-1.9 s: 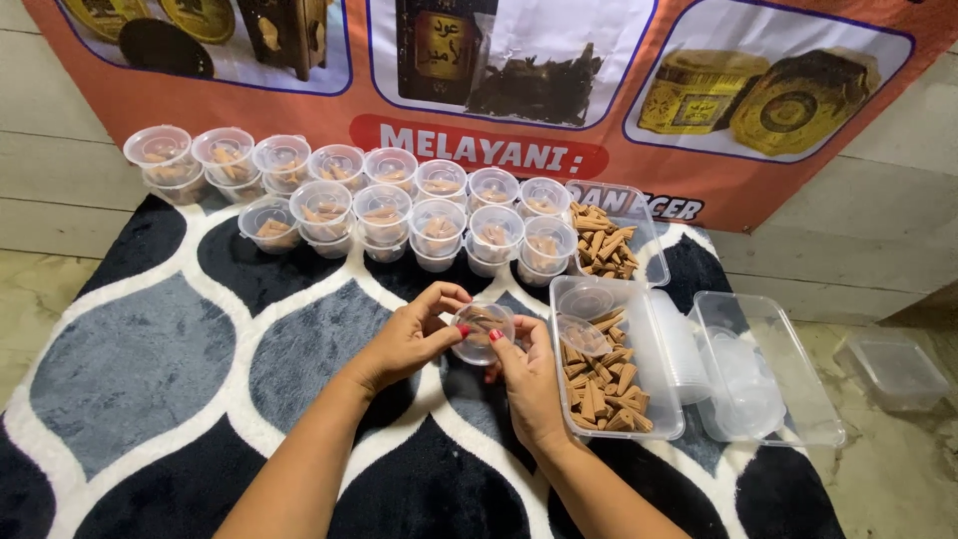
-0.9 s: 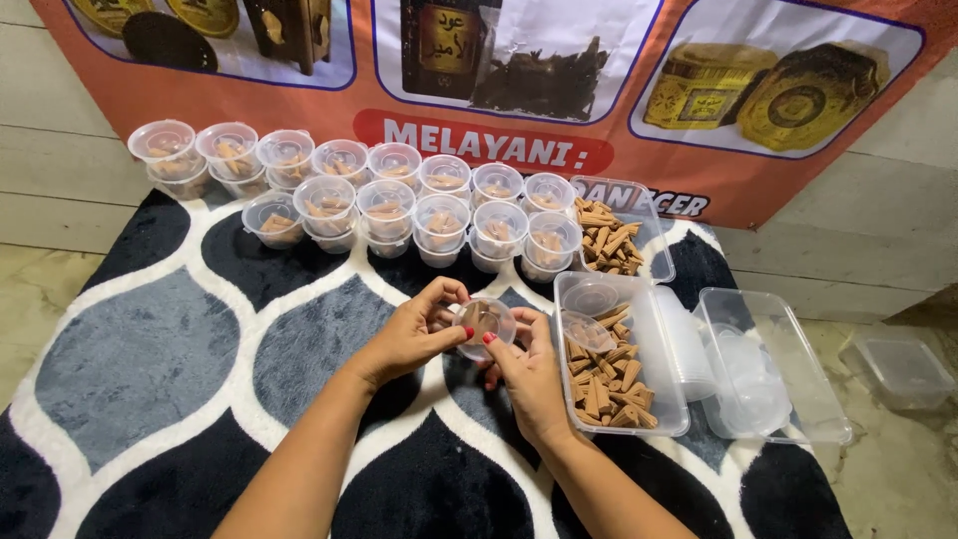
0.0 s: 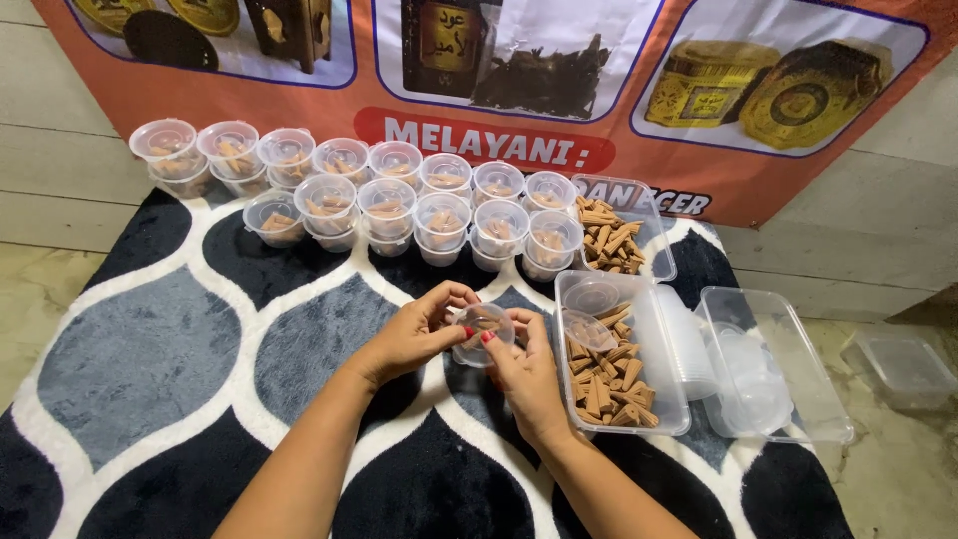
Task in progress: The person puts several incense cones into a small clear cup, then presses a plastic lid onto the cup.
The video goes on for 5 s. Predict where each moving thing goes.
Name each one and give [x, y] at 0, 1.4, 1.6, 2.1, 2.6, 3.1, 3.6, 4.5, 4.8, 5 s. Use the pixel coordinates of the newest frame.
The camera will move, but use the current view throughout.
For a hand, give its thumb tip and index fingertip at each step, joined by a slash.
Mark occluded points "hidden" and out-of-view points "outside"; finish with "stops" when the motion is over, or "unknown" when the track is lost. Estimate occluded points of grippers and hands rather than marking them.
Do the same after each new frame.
right hand: [483, 333]/[496, 320] [492, 331]/[503, 325] [492, 334]/[501, 326] [502, 329]/[505, 323] [496, 331]/[502, 325] [487, 337]/[499, 322] [486, 335]/[498, 326] [502, 328]/[503, 326] [491, 334]/[501, 326] [503, 328]/[505, 327]

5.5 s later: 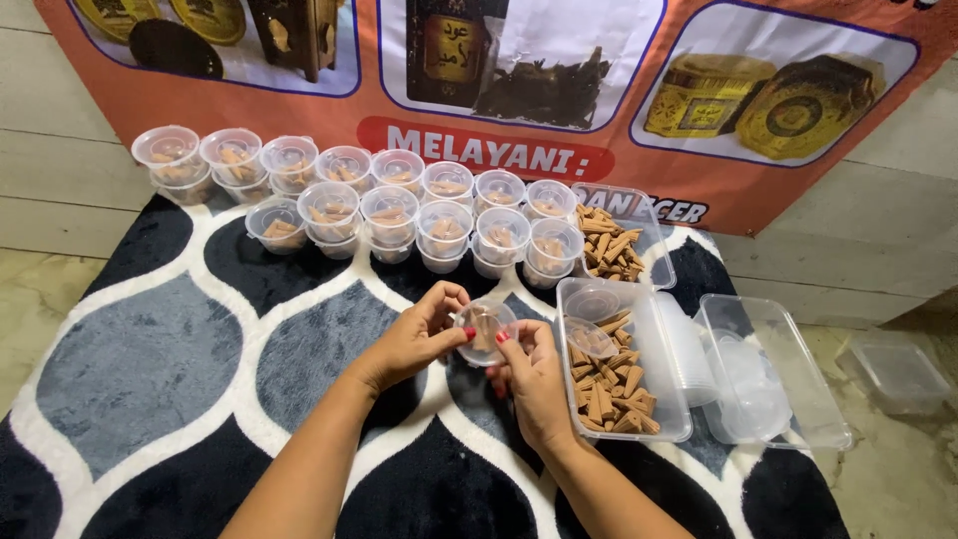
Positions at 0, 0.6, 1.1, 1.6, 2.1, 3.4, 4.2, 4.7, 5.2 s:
small clear lidded cup of incense cones: [485, 331] [494, 330] [490, 331] [488, 333] [494, 338] [504, 342] [491, 341] [501, 333] [488, 331]
left hand: [468, 333]/[470, 311] [479, 351]/[473, 309] [472, 341]/[471, 313] [470, 335]/[473, 311] [487, 313]/[486, 312] [499, 325]/[504, 314] [490, 317]/[493, 314] [501, 359]/[491, 311] [479, 312]/[490, 304]
right hand: [501, 336]/[505, 333] [503, 333]/[510, 330] [504, 334]/[509, 330] [487, 345]/[508, 330] [515, 326]/[502, 312] [499, 333]/[510, 324] [475, 362]/[497, 315] [525, 324]/[512, 299] [486, 347]/[505, 333]

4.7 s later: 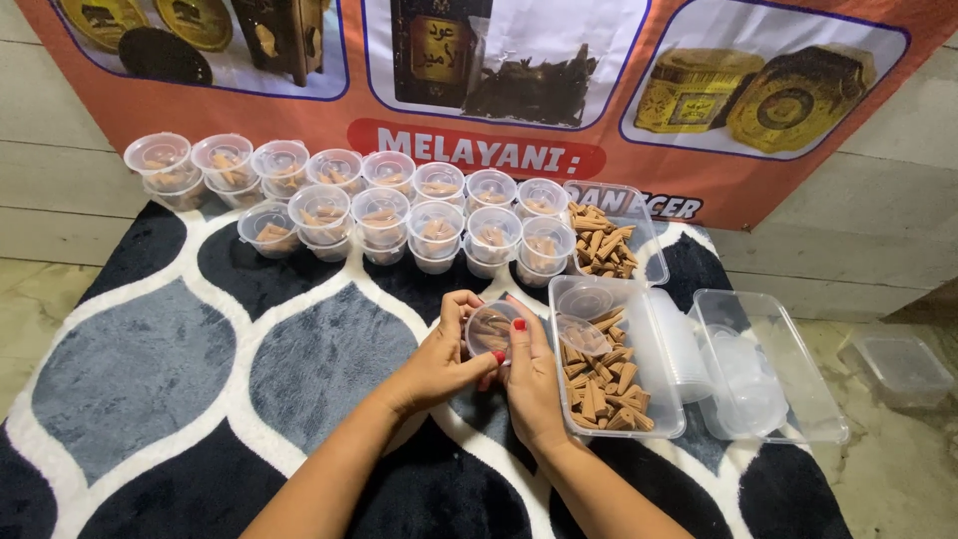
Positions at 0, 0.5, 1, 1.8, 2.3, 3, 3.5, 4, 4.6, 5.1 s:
small clear lidded cup of incense cones: [493, 332] [480, 331] [490, 335] [477, 335] [492, 330] [490, 331] [478, 336] [478, 331] [472, 344] [473, 332]
left hand: [493, 359]/[482, 311] [470, 312]/[482, 304] [475, 329]/[475, 310] [477, 316]/[476, 309] [469, 329]/[471, 309] [476, 331]/[476, 311] [475, 310]/[472, 313] [461, 319]/[468, 307] stops
right hand: [516, 323]/[504, 299] [478, 347]/[497, 332] [483, 342]/[500, 322] [467, 358]/[483, 311] [511, 326]/[508, 323] [498, 329]/[504, 319] [468, 361]/[489, 314] [497, 330]/[503, 332] [491, 334]/[498, 343] [473, 354]/[489, 313]

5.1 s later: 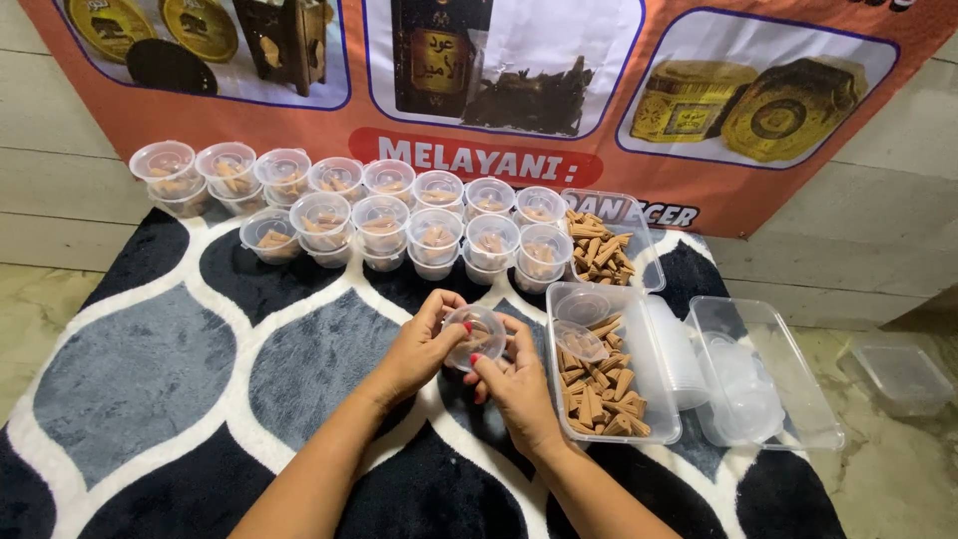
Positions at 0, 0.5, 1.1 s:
right hand: [473, 360]/[488, 319] [496, 336]/[505, 335] [479, 346]/[498, 331]

